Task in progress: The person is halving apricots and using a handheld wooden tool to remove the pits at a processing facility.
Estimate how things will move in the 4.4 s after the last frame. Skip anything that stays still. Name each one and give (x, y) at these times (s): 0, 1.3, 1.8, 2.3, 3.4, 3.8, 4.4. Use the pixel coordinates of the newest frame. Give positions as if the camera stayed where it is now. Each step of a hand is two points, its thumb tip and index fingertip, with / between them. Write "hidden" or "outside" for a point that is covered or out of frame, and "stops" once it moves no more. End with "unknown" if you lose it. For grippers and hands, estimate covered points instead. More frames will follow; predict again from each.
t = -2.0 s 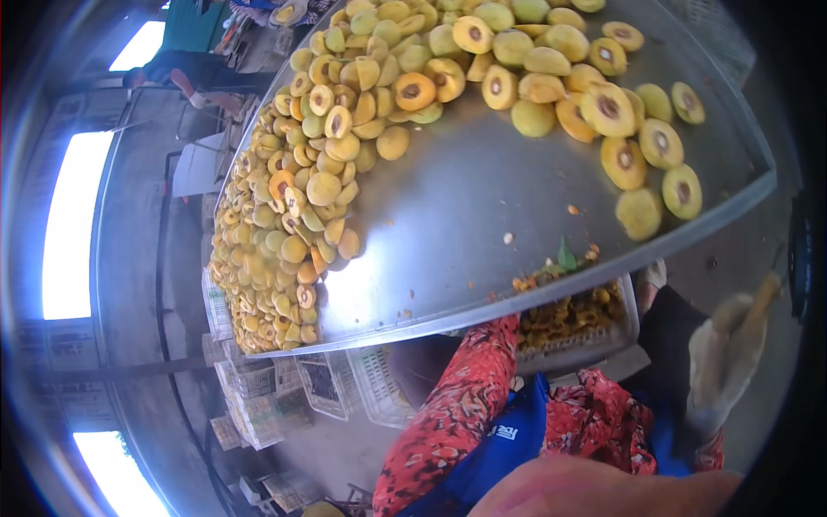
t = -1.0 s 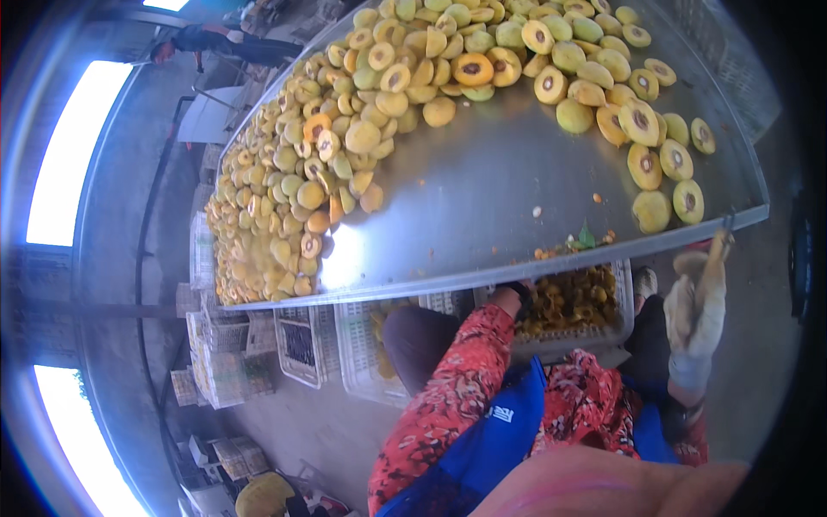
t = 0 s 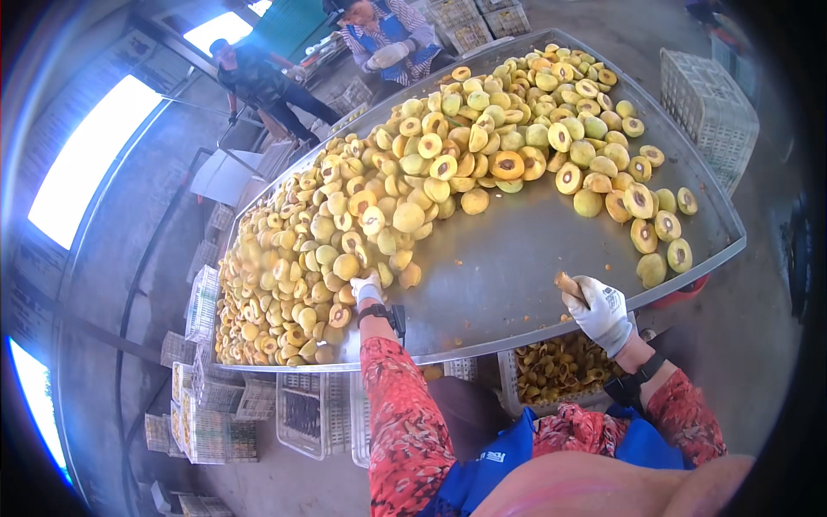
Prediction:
wooden-handled pitting tool: (569, 286) hidden hidden hidden (544, 373) (546, 378) (624, 376)
large orange-yellow apricot half: (363, 275) (452, 311) (483, 323) (484, 327) (528, 347) (526, 330) hidden
left hand: (373, 268)/(359, 277) (415, 306)/(446, 292) (444, 307)/(480, 299) (447, 324)/(475, 306) (503, 336)/(515, 313) (491, 321)/(530, 307) (373, 348)/(366, 347)

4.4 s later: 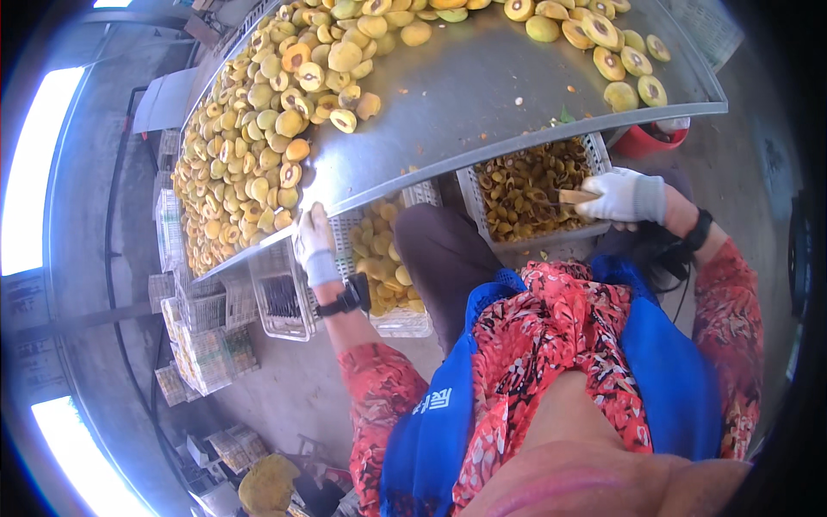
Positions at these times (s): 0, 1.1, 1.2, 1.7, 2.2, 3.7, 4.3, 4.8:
wooden-handled pitting tool: (576, 196) (495, 172) (496, 180) (501, 187) (492, 197) (477, 185) (459, 192) (471, 184)
pale yellow apricot half: (342, 120) (454, 154) (460, 167) (471, 165) (474, 169) hidden hidden hidden
yellow apricot half: hidden hidden hidden hidden hidden (373, 153) (426, 181) (442, 177)
left hand: (317, 201)/(313, 206) (424, 146)/(460, 140) (412, 156)/(458, 140) (449, 157)/(460, 152) (440, 154)/(458, 143) (338, 150)/(371, 134) (378, 170)/(424, 165) (392, 163)/(441, 171)
right hand: (582, 209)/(594, 209) (504, 198)/(519, 203) (500, 199)/(514, 202) (502, 203)/(511, 221) (500, 204)/(498, 228) (483, 211)/(498, 215) (473, 212)/(485, 200) (478, 208)/(485, 194)

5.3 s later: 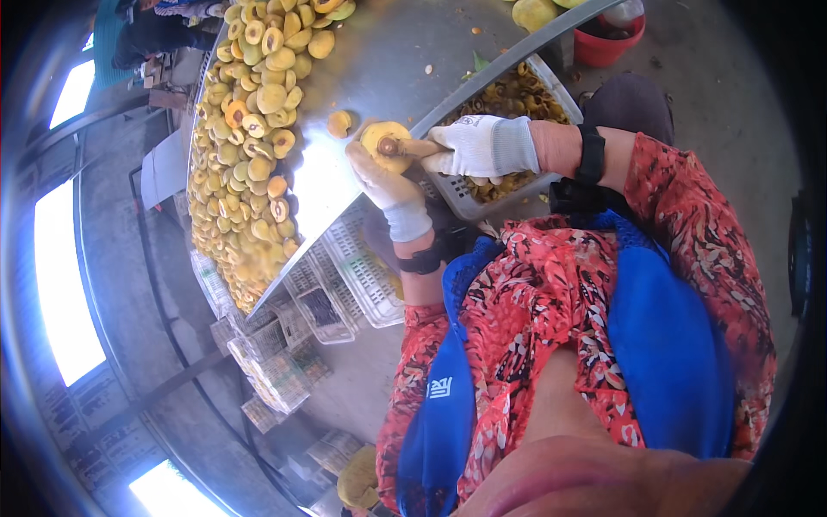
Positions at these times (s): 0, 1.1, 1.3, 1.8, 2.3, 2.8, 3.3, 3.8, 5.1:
wooden-handled pitting tool: (417, 147) (421, 155) (424, 153) (425, 173) (467, 157) (462, 141) (443, 178) (426, 142) (428, 138)
yellow apricot half: (385, 145) (393, 141) (401, 139) (377, 150) hidden hidden hidden hidden hidden
small orange apricot half: (340, 124) (340, 124) (340, 124) (340, 124) (340, 124) (341, 123) (387, 137) (401, 138) (406, 138)
left hand: (350, 148)/(371, 126) (359, 138)/(373, 117) (359, 140)/(381, 119) (339, 162)/(377, 130) (313, 230)/(307, 236) (348, 118)/(330, 108) (363, 147)/(370, 117) (355, 149)/(384, 112) (358, 140)/(391, 120)
right hand: (427, 165)/(444, 165) (422, 172)/(440, 185) (428, 164)/(456, 186) (432, 188)/(442, 170) (461, 158)/(482, 162) (464, 146)/(482, 165) (441, 188)/(451, 198) (441, 158)/(450, 142) (445, 154)/(455, 135)

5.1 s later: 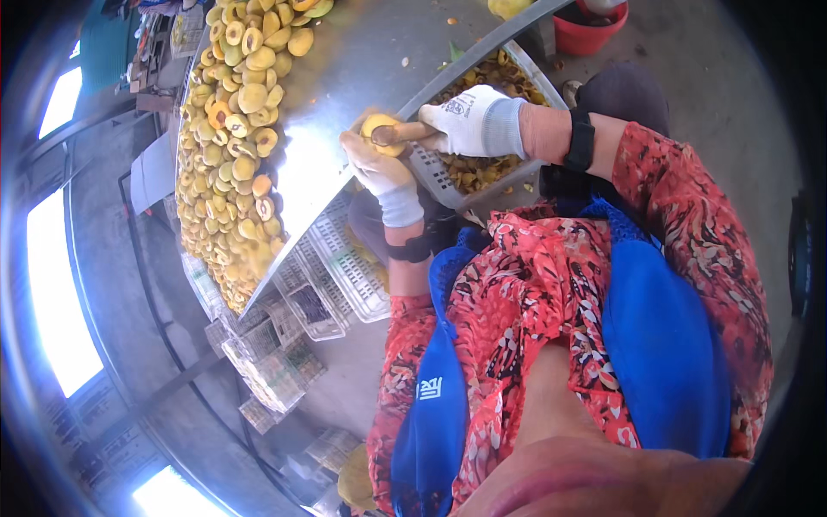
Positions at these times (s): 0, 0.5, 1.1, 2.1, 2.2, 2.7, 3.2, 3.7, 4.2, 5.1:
wooden-handled pitting tool: (410, 132) (407, 138) (423, 146) (436, 176) (450, 158) (434, 119) (423, 140) (395, 142) (403, 150) (435, 188)
small orange apricot half: (381, 133) (380, 129) (402, 140) (343, 166) (318, 193) hidden hidden hidden hidden hidden
yellow apricot half: hidden hidden hidden hidden hidden (257, 122) (291, 124) (365, 139) (382, 149) (319, 202)
left hand: (337, 137)/(371, 115) (363, 138)/(366, 123) (390, 126)/(393, 114) (320, 171)/(335, 142) (295, 198)/(305, 175) (277, 115)/(236, 120) (272, 122)/(284, 109) (327, 151)/(351, 113) (332, 137)/(372, 130) (286, 207)/(309, 187)
right hand: (427, 147)/(437, 127) (409, 150)/(419, 171) (431, 159)/(464, 177) (437, 187)/(451, 181) (453, 168)/(472, 186) (439, 131)/(454, 163) (427, 158)/(444, 180) (401, 160)/(423, 150) (412, 159)/(440, 191) (439, 196)/(461, 218)

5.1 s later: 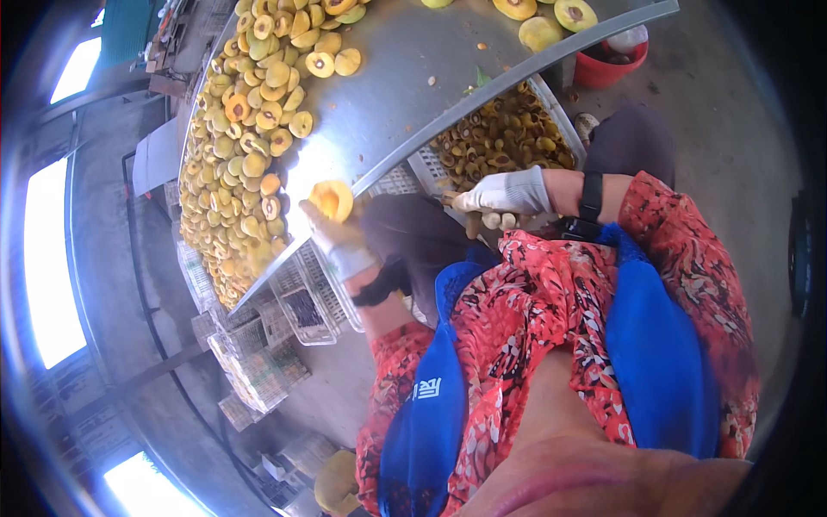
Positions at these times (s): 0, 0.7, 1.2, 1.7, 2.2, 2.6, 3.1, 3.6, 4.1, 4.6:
wooden-handled pitting tool: (450, 198) (427, 159) (417, 122) (424, 130) (430, 144) (436, 183) (481, 145) (450, 134) (427, 128) (435, 138)
yellow apricot half: (348, 61) (344, 76) (388, 108) (404, 120) (406, 125) (358, 142) hidden hidden hidden hidden
yellow apricot half: (320, 63) (320, 63) (320, 63) (320, 63) (320, 63) (320, 63) (320, 63) (359, 63) (408, 119) (419, 119)
left hand: (298, 202)/(321, 185) (351, 74)/(327, 82) (351, 115)/(372, 88) (359, 110)/(388, 98) (365, 126)/(378, 108) (320, 150)/(350, 120) (311, 102)/(293, 101) (360, 66)/(353, 67) (366, 120)/(391, 105) (372, 117)/(390, 113)
right hand: (453, 205)/(471, 229) (429, 178)/(439, 201) (421, 143)/(444, 159) (435, 144)/(453, 139) (428, 155)/(449, 188) (442, 202)/(462, 201) (493, 157)/(508, 154) (453, 152)/(471, 157) (433, 146)/(455, 146) (433, 148)/(451, 167)

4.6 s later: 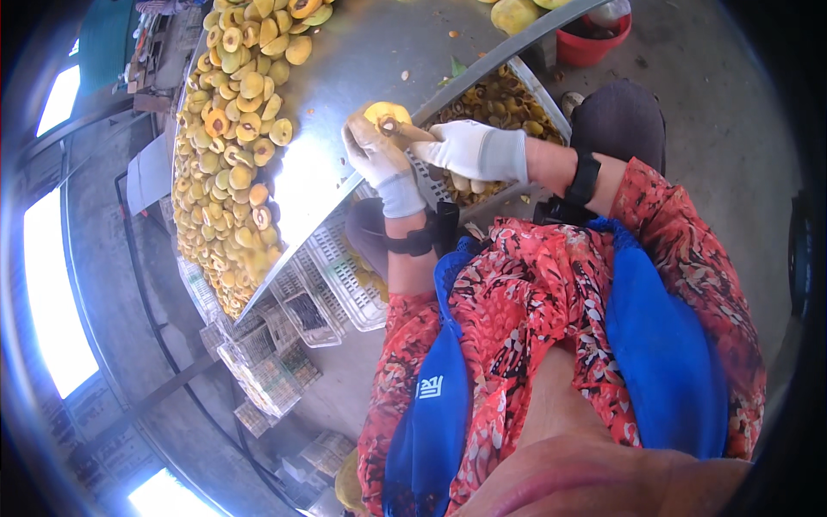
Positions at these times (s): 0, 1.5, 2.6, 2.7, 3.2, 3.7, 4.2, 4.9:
wooden-handled pitting tool: (413, 133) (435, 180) (396, 147) (395, 147) (409, 160) (413, 167) (409, 168) (419, 185)
yellow apricot half: (280, 132) (278, 140) (367, 142) (366, 142) (383, 142) (397, 153) (367, 147) (385, 175)
left hand: (347, 118)/(366, 111) (280, 136)/(256, 146) (336, 150)/(348, 125) (336, 148)/(349, 124) (353, 142)/(368, 129) (371, 140)/(385, 130) (325, 156)/(360, 122) (341, 174)/(374, 143)
right hand: (412, 144)/(434, 160) (431, 187)/(456, 208) (402, 162)/(426, 172) (402, 160)/(423, 173) (408, 171)/(433, 185) (420, 172)/(450, 200) (415, 191)/(417, 178) (428, 196)/(450, 209)

